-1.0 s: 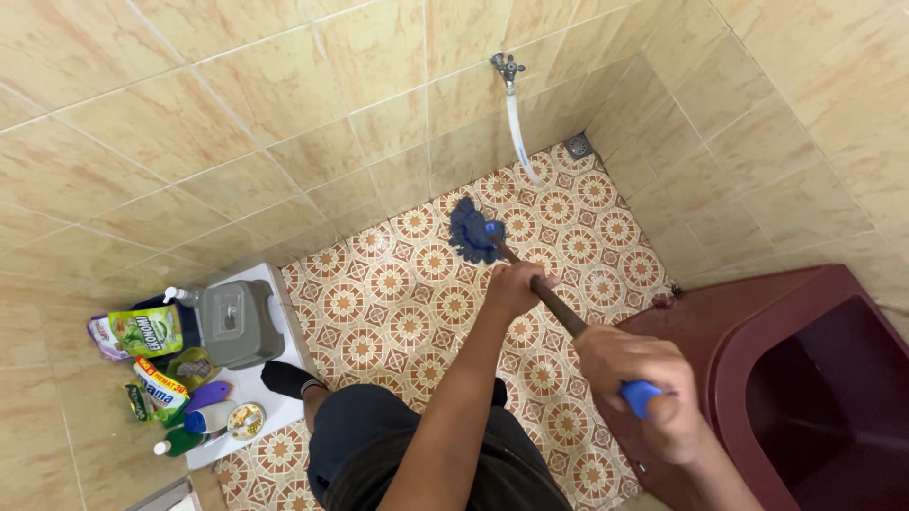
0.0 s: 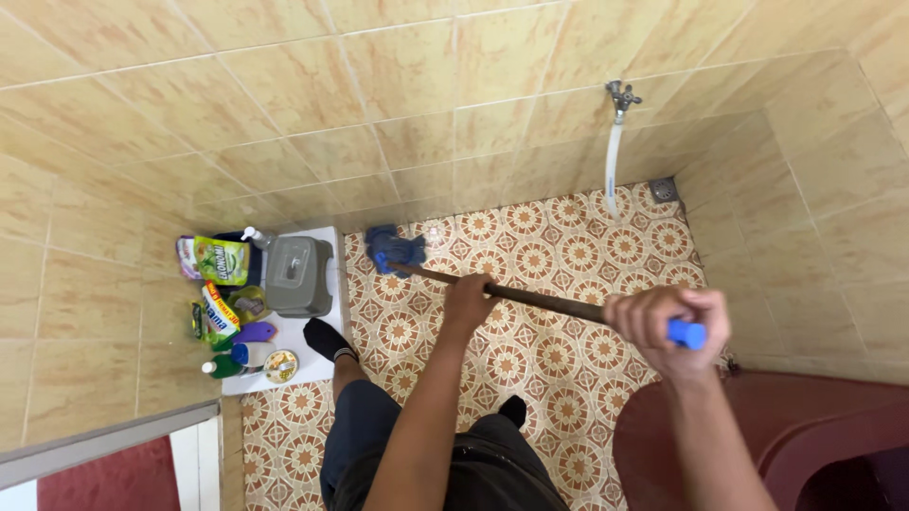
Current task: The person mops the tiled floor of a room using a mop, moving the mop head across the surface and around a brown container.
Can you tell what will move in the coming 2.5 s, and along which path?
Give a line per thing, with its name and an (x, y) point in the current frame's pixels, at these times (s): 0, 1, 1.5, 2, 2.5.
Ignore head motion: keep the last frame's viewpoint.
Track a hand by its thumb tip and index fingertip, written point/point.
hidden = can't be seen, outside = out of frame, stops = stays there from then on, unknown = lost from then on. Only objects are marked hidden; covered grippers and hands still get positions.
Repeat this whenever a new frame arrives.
mop with blue head and dark handle: (514, 295) (604, 298) (634, 302) (551, 291) (521, 264)
left hand: (499, 297)/(492, 290) (608, 288)/(608, 284) (626, 308)/(619, 299) (538, 301)/(531, 294) (531, 253)/(520, 261)
right hand: (690, 290)/(675, 344) (685, 427)/(695, 433) (806, 427)/(783, 446) (751, 319)/(738, 349) (734, 311)/(716, 317)

